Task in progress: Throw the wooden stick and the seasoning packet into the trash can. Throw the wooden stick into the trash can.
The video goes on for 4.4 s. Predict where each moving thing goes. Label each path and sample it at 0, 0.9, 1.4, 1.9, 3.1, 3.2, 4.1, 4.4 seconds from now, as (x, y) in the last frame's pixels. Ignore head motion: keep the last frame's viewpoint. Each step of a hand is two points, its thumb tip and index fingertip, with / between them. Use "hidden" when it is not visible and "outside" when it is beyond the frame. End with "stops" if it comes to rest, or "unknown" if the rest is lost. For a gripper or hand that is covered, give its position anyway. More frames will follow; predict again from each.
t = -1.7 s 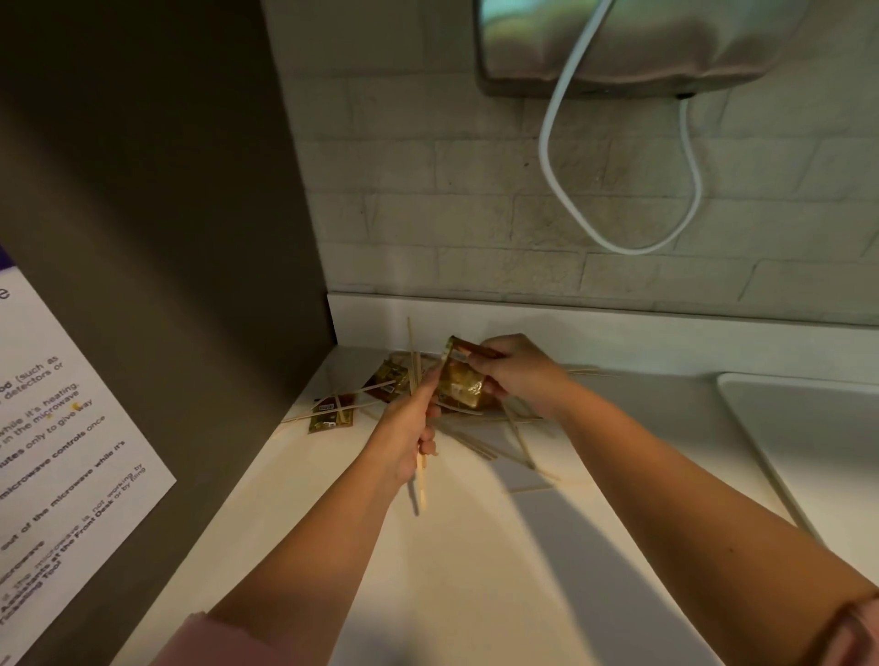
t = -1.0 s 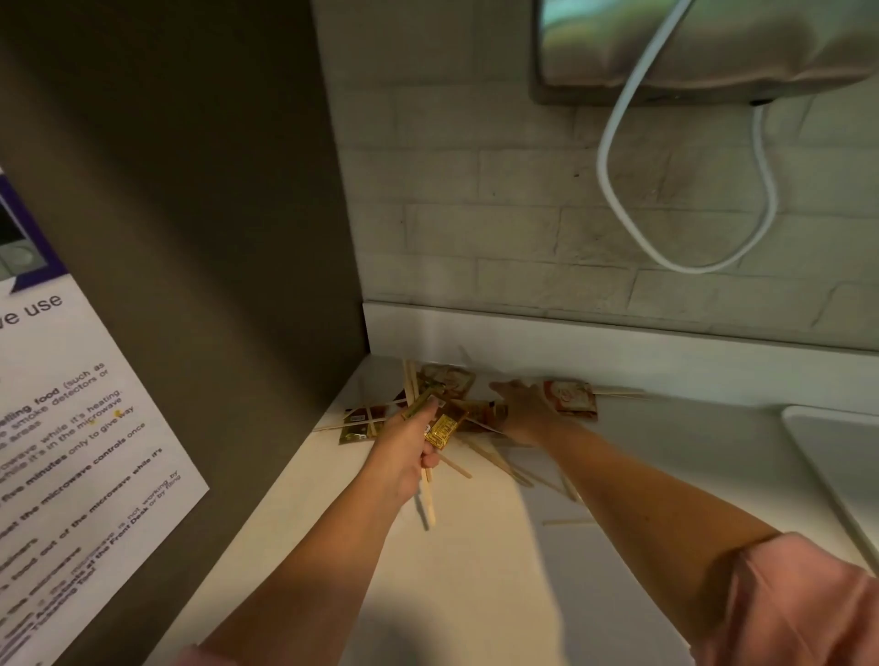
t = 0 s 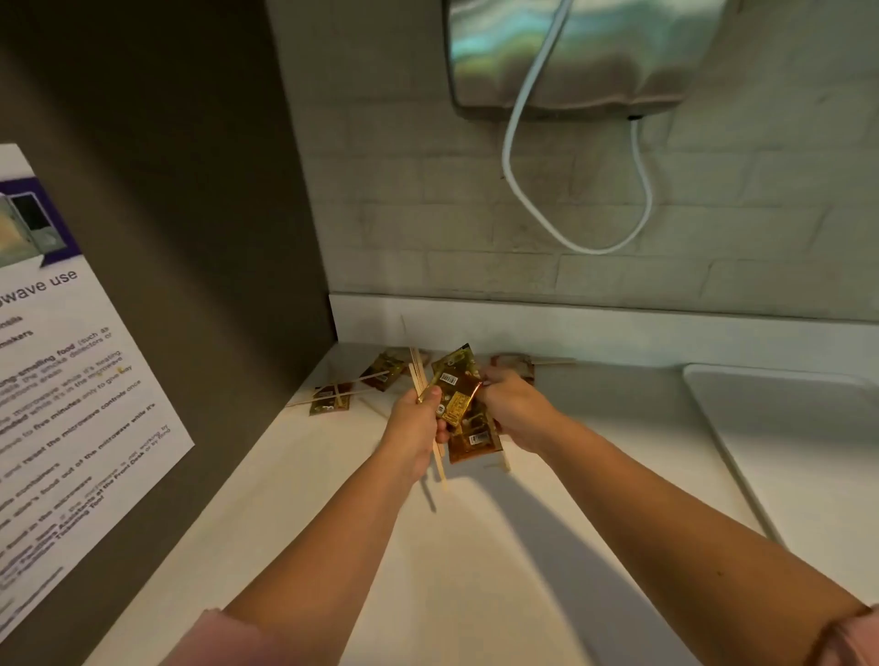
small bunch of wooden sticks: (427, 409) outside outside outside outside outside hidden hidden
gold seasoning packet: (457, 395) outside outside outside outside outside hidden hidden
gold and brown seasoning packets: (472, 423) outside outside hidden outside outside hidden hidden
left hand: (436, 389)/(444, 388) (660, 639)/(696, 624) outside outside outside outside outside outside
right hand: (469, 390)/(455, 390) (666, 649)/(664, 659) outside unknown

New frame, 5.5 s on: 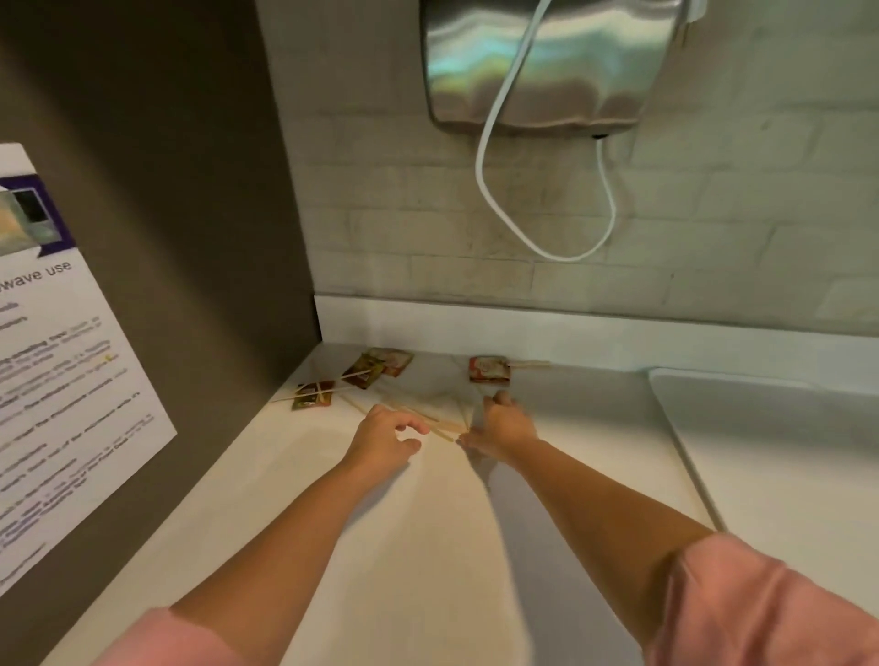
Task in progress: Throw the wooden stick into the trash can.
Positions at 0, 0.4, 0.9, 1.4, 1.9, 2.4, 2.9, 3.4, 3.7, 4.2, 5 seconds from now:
bundle of wooden sticks: (437, 423) (437, 423) (437, 423) (426, 419) (393, 385) (347, 402) (349, 409) (354, 410) (368, 409) (386, 410) (397, 412)
wooden stick: hidden hidden hidden hidden hidden (423, 420) (398, 398) (396, 398) (395, 366) (400, 422) (405, 433)
wooden stick: hidden hidden hidden hidden hidden hidden hidden (396, 395) (396, 395) (396, 395) (474, 437)
left hand: (419, 438)/(428, 429) (421, 428)/(427, 416) (405, 414)/(410, 406) (400, 409)/(407, 403) (395, 374)/(409, 374) (347, 383)/(355, 385) (354, 392)/(365, 391) (359, 396)/(368, 394) (369, 390)/(379, 394) (383, 382)/(386, 391) (392, 381)/(394, 390)
right hand: (459, 434)/(485, 403) (481, 422)/(482, 422) (475, 430)/(477, 411) (477, 407)/(473, 395) (400, 395)/(393, 407) (401, 413)/(420, 374) (415, 420)/(426, 408) (413, 405)/(419, 400) (415, 389)/(411, 386) (411, 392)/(406, 400) (503, 454)/(498, 458)

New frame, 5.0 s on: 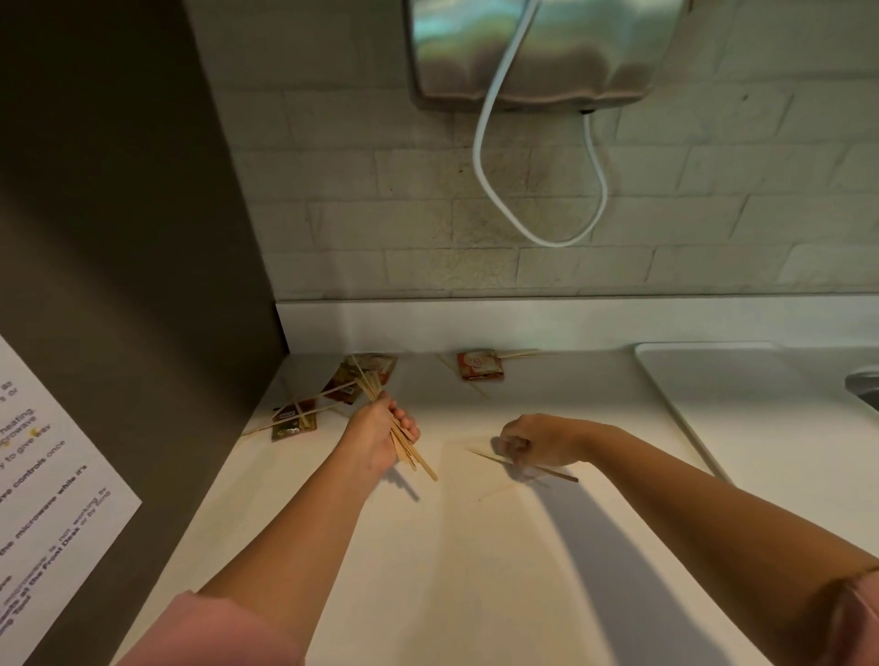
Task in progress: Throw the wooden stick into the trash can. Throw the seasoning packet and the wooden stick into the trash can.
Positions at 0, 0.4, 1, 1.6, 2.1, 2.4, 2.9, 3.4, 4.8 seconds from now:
bundle of wooden sticks: (394, 426) (411, 422) (424, 431) (464, 460) (523, 475) (562, 516) outside outside outside
wooden stick: (412, 452) (427, 455) (441, 469) hidden hidden hidden hidden hidden hidden
wooden stick: (522, 464) (540, 469) (514, 462) (572, 469) hidden hidden hidden hidden hidden
wooden stick: (508, 490) (508, 490) (501, 462) (515, 457) hidden hidden hidden hidden hidden
left hand: (388, 394)/(394, 406) (407, 392)/(415, 404) (423, 400)/(433, 412) (465, 436)/(485, 444) (528, 453)/(552, 462) (568, 491)/(593, 497) outside outside outside
right hand: (518, 458)/(514, 463) (522, 470)/(519, 468) (519, 459)/(518, 454) (501, 425)/(493, 410) (538, 461)/(538, 475) (569, 518)/(560, 542) outside outside outside

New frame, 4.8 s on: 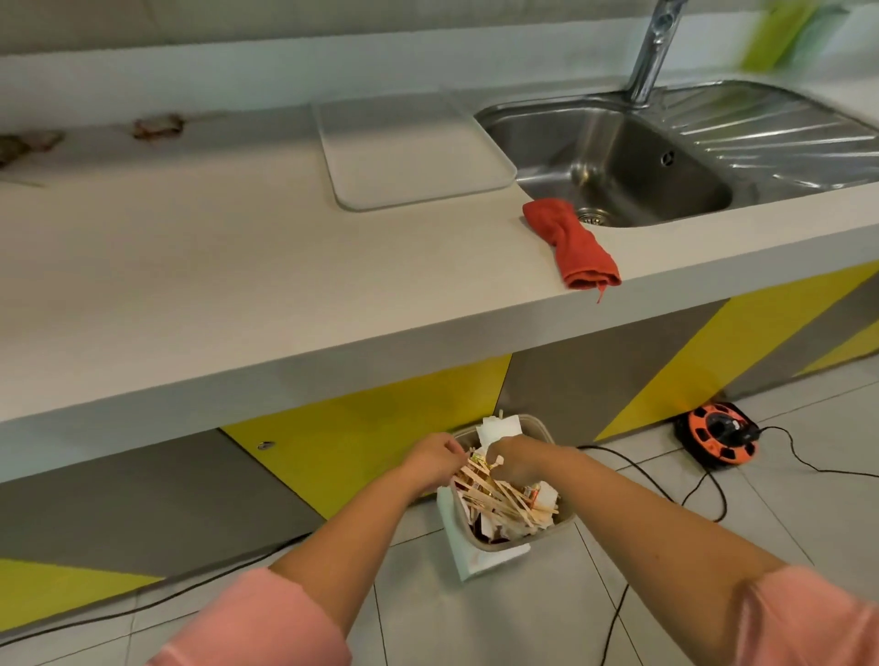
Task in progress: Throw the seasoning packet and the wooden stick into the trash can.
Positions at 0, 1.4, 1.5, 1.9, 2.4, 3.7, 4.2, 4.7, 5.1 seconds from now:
brown and gold seasoning packet: outside outside outside outside outside (3, 164) (25, 165) outside outside
left hand: (463, 452)/(466, 457) outside outside outside outside outside outside outside outside
right hand: (493, 467)/(490, 461) outside outside outside/(8, 185) outside outside/(21, 135) (28, 163)/(42, 149) outside outside

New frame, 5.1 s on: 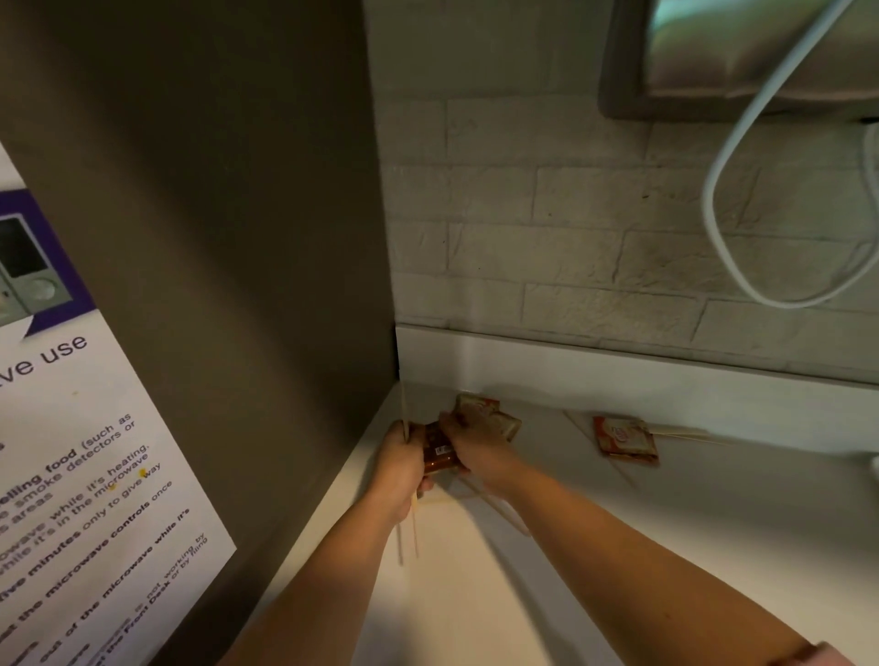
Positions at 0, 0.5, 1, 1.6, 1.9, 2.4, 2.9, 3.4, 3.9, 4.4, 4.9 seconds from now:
long wooden stick: (409, 470) (394, 459) (409, 470) (465, 485) (490, 484) (492, 482) (482, 488) (487, 492) (510, 525) (592, 622) outside
brown and gold seasoning packet: (438, 449) (430, 444) (445, 457) (491, 490) hidden hidden hidden hidden hidden hidden hidden
cream and orange seasoning packets: (485, 415) (480, 424) (509, 453) (511, 472) (524, 479) (536, 465) (529, 470) (536, 479) (567, 521) (670, 637) outside
red and cream seasoning packet: (625, 438) (625, 438) (625, 438) (625, 438) (625, 438) (621, 436) (621, 439) (594, 415) (564, 505) (665, 619) outside
left hand: (417, 429)/(428, 431) (404, 425)/(414, 422) (419, 434)/(428, 434) (478, 443)/(492, 446) (525, 438)/(515, 447) (524, 445)/(514, 444) (518, 449)/(508, 444) (521, 454)/(512, 447) (529, 468)/(534, 469) (614, 556)/(619, 553) outside
right hand: (440, 417)/(438, 429) (477, 433)/(474, 405) (488, 462)/(506, 449) (500, 423)/(502, 453) (527, 423)/(527, 452) (626, 429)/(664, 433) (632, 430)/(637, 434) (593, 416)/(593, 409) (555, 500)/(550, 485) (647, 616)/(626, 584) outside

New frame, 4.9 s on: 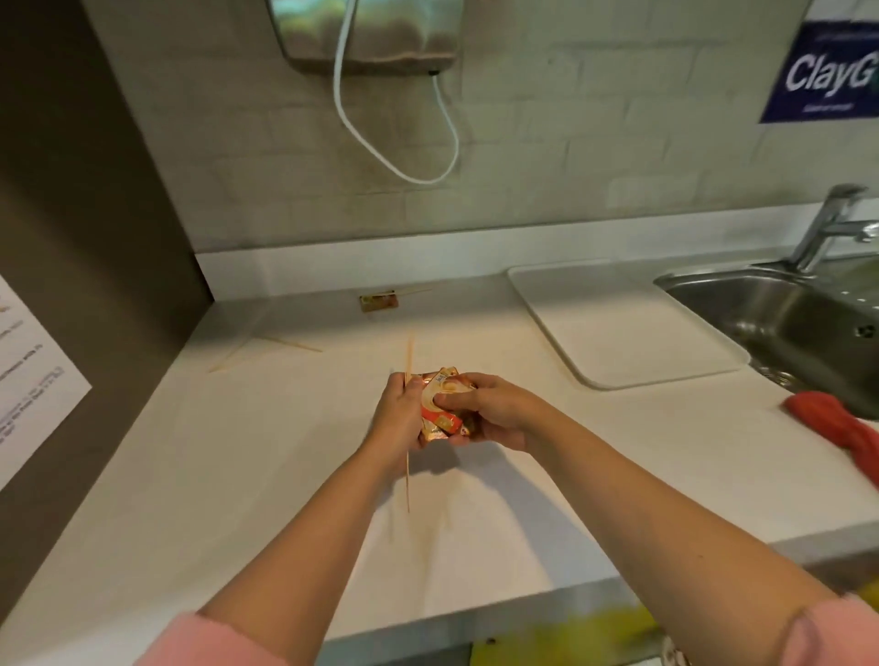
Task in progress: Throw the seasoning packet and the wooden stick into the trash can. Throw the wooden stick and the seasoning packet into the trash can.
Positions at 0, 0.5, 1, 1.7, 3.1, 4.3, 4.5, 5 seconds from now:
long wooden stick: (408, 426) (614, 499) outside outside hidden hidden hidden hidden
cream and orange seasoning packets: (444, 411) (691, 524) outside outside outside hidden hidden hidden
red and cream seasoning packet: (444, 405) (683, 511) outside outside outside hidden hidden hidden
left hand: (414, 374)/(423, 380) (632, 447)/(639, 455) outside outside outside/(767, 639) (269, 365)/(280, 370) (255, 354)/(267, 357) (227, 347)/(235, 351)
right hand: (432, 401)/(425, 394) (659, 499)/(636, 473) outside outside outside/(783, 641) (377, 355)/(379, 365) (360, 349)/(362, 357) (302, 347)/(310, 349)

